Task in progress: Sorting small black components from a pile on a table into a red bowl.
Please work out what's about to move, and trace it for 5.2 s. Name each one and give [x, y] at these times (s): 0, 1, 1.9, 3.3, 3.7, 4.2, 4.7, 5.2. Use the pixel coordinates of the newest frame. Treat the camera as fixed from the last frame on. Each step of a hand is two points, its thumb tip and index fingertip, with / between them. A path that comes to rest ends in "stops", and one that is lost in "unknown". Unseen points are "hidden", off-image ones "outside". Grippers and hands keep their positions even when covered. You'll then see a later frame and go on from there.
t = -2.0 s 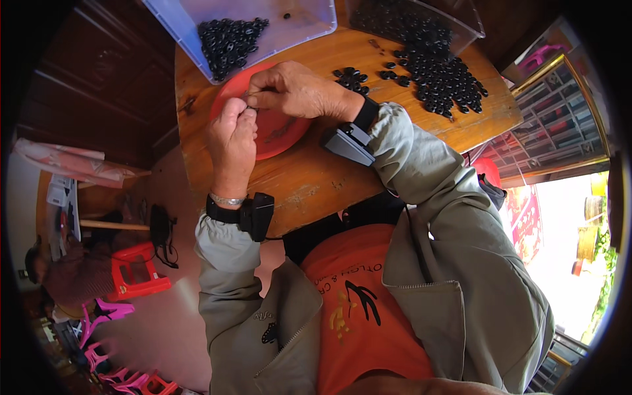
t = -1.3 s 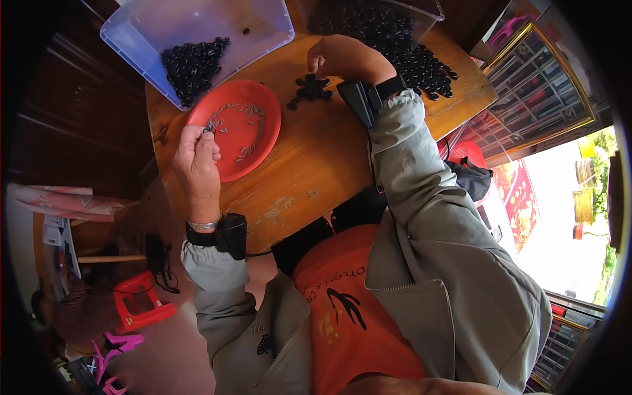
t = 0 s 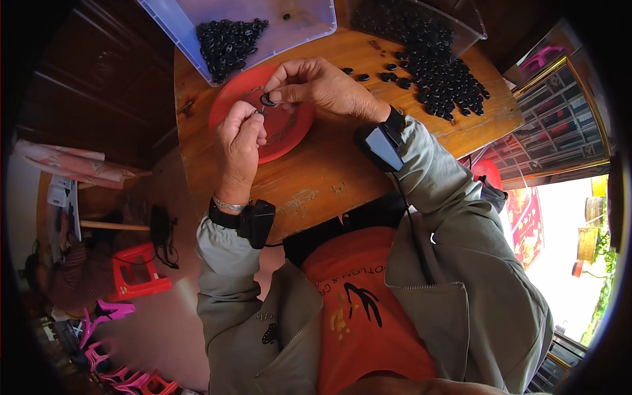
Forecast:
black oval plastic shell: [268, 100] [266, 101] [260, 106] [258, 107] [256, 104] [260, 110] [262, 113] [263, 115]
right hand: [274, 98]/[269, 97] [273, 101]/[268, 98] [265, 119]/[256, 107] [267, 121]/[258, 106] [268, 118]/[256, 101] [270, 124]/[258, 105] [272, 126]/[260, 109] [272, 123]/[264, 111]

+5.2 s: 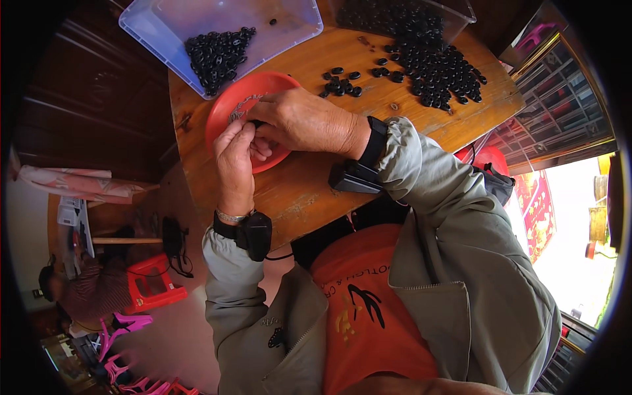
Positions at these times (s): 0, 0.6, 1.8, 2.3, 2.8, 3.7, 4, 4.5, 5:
black oval plastic shell: [256, 123] hidden [249, 119] [249, 122] [250, 119] [257, 89] hidden hidden hidden
left hand: [247, 122]/[262, 127] [247, 123]/[262, 128] [236, 120]/[252, 127] [237, 121]/[254, 130] [238, 119]/[254, 123] [227, 122]/[243, 127] [236, 117]/[248, 123] [242, 116]/[253, 123] [242, 116]/[252, 123]
right hand: [266, 131]/[256, 119] [266, 129]/[261, 123] [259, 129]/[248, 114] [261, 131]/[247, 119] [260, 132]/[241, 116] [269, 92]/[262, 81] outside [347, 57]/[343, 54] [327, 71]/[333, 67]

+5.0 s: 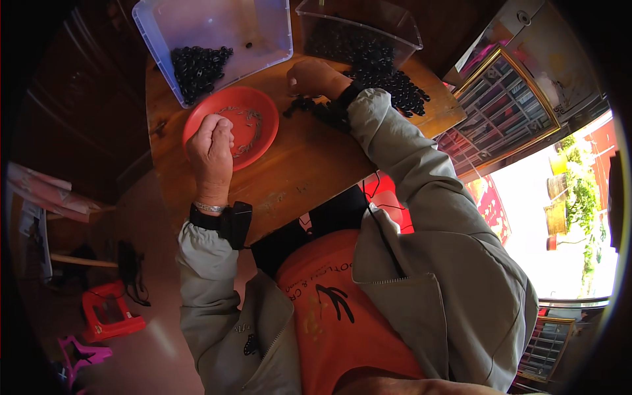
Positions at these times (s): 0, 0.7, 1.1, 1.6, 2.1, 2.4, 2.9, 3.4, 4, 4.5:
small black plastic insert: hidden [253, 94] [220, 118] [219, 121] [196, 122] [190, 122] [188, 121] [191, 121] [210, 123] [218, 126]
left hand: [224, 120]/[231, 128] [228, 119]/[232, 126] [220, 124]/[225, 131] [218, 122]/[223, 126] [193, 122]/[201, 129] [185, 123]/[193, 128] [185, 122]/[193, 126] [187, 122]/[195, 127] [205, 122]/[215, 122] [215, 125]/[220, 131]
right hand: [293, 92]/[298, 90] [256, 90]/[252, 89] [230, 115]/[225, 112] [228, 121]/[223, 118] [254, 124]/[255, 120] [248, 124]/[250, 122] [244, 150]/[235, 148] [237, 151]/[237, 148] [231, 125]/[227, 121] [229, 125]/[226, 120]

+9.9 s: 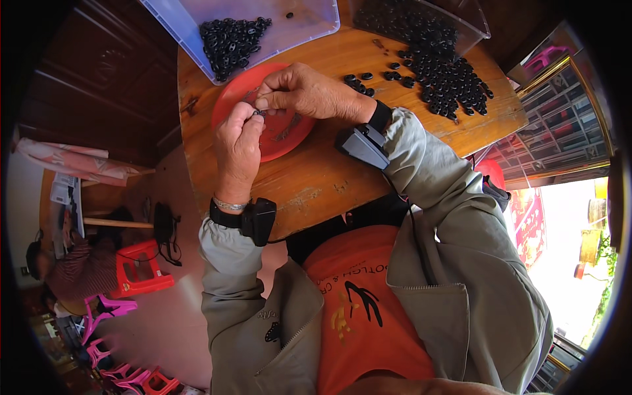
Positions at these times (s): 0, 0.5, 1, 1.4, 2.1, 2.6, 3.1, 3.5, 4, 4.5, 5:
black oval plastic shell: hidden hidden hidden hidden [344, 77] [323, 52] [283, 93] [275, 101] stops
left hand: [256, 117]/[257, 122] [259, 112]/[259, 119] [252, 114]/[256, 121] [252, 114]/[257, 120] [252, 115]/[257, 120] [251, 114]/[255, 120] [267, 118]/[270, 126] stops
right hand: [260, 105]/[262, 109] [261, 109]/[265, 107] [346, 42]/[346, 39] [353, 76]/[351, 73] [351, 77]/[343, 72] [332, 52]/[325, 49] [291, 88]/[276, 88] [282, 97]/[273, 96] stops

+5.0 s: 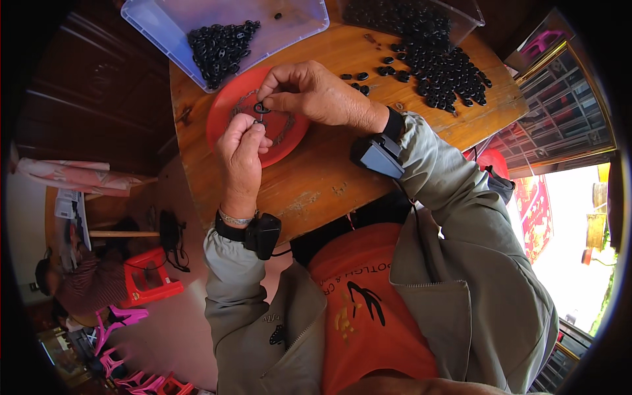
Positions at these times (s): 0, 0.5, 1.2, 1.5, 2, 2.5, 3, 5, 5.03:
black oval plastic shell: [262, 108] [265, 110] [264, 109] [264, 108] [260, 115] [254, 114] [254, 115] stops
left hand: [258, 123]/[262, 131] [258, 124]/[263, 132] [259, 125]/[263, 134] [259, 125]/[263, 134] [259, 123]/[263, 131] [252, 121]/[259, 130] [251, 123]/[257, 137] [246, 118]/[262, 124] [244, 117]/[260, 124]
right hand: [269, 105]/[264, 102] [271, 104]/[264, 105] [269, 106]/[265, 106] [268, 107]/[267, 107] [268, 113]/[264, 110] [266, 128]/[255, 115] stops

